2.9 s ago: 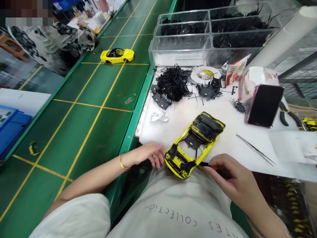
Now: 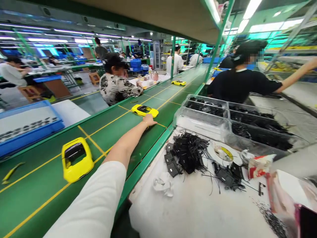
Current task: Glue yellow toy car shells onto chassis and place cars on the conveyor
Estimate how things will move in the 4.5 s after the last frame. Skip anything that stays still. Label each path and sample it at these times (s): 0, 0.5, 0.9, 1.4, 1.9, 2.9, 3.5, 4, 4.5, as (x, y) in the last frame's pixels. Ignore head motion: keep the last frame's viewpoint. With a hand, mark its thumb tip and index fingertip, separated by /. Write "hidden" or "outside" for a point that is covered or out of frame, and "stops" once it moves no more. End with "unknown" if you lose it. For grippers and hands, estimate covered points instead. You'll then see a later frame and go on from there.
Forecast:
yellow toy car shell: (145, 111) (145, 119) (144, 156) outside outside outside outside outside outside
left hand: (155, 120)/(154, 117) (156, 129)/(147, 124) (149, 178)/(143, 159) outside (237, 209)/(226, 214) (231, 203)/(226, 210) (232, 203)/(226, 212) (232, 203)/(225, 211) (227, 203)/(222, 210)

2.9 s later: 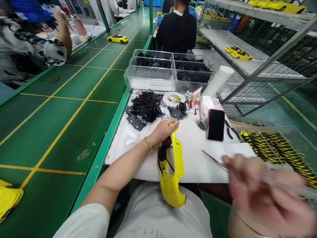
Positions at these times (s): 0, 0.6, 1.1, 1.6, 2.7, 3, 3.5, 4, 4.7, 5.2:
yellow toy car shell: (171, 165) (168, 165) (168, 165) (171, 167) (176, 164) (176, 156) (172, 144) stops
clear glue syringe with orange tip: hidden (206, 133) (205, 133) (278, 211) (263, 138) stops
metal tweezers: (213, 159) (213, 159) (213, 159) (213, 159) (209, 155) (213, 117) (205, 117) stops

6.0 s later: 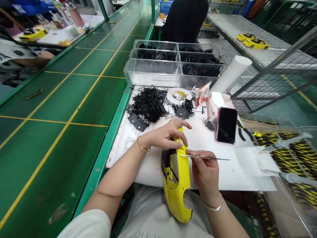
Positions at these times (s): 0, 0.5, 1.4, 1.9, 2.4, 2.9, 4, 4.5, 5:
yellow toy car shell: (177, 176) (177, 177) (177, 177) (179, 178) (167, 178) (171, 169) (169, 170) stops
clear glue syringe: (295, 178) (295, 178) (295, 178) (295, 178) (292, 177) outside (184, 169) (192, 179) (190, 181)
metal tweezers: (206, 157) (204, 157) (233, 162) (217, 153) (223, 160) stops
left hand: (185, 146)/(186, 147) (184, 155)/(182, 147) (183, 157)/(181, 146) (188, 151)/(180, 148) (181, 137)/(176, 134) (203, 159)/(204, 147) (152, 187)/(152, 154) (153, 189)/(152, 158) (153, 188)/(153, 159)
right hand: (196, 156)/(200, 156) (194, 156)/(198, 156) (216, 159)/(221, 160) (218, 157)/(215, 151) (297, 179)/(281, 167) outside (192, 163)/(181, 168) (201, 172)/(188, 178) (195, 172)/(185, 180)

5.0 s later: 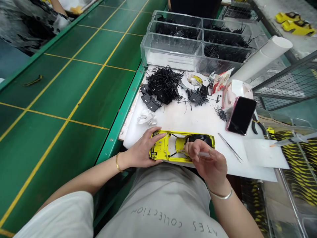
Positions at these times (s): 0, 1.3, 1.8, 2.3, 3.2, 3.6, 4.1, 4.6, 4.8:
clear glue syringe: (203, 155) (285, 159) stops
black plastic panel with thin struts: hidden (148, 99) (170, 117) (196, 145) (199, 157) (203, 153) (183, 146) (180, 145) (179, 144)
left hand: (161, 160)/(167, 134) (147, 101)/(142, 101) (160, 111)/(155, 107) (189, 148)/(192, 126) (195, 156)/(213, 150) (190, 159)/(201, 158) (180, 150)/(182, 152) unknown

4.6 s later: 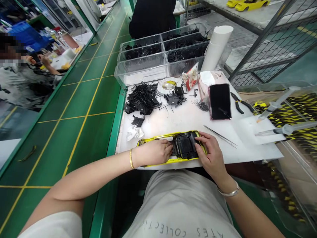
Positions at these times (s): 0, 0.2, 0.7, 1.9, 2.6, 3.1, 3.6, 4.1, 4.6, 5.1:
yellow toy car shell: (172, 147) (171, 147) (169, 148) (169, 150) (161, 153) (164, 149) (165, 148) (167, 149) (169, 153) (169, 156)
black and yellow trim piece: hidden hidden hidden outside (147, 167) (146, 155) (144, 153) (145, 163) (161, 168) (166, 173)
right hand: (197, 144)/(195, 139) (197, 145)/(194, 139) (226, 159)/(227, 149) outside (151, 181)/(142, 165) (149, 159)/(142, 147) (147, 157)/(142, 148) (153, 166)/(142, 158) (169, 173)/(176, 186) (173, 174)/(179, 183)

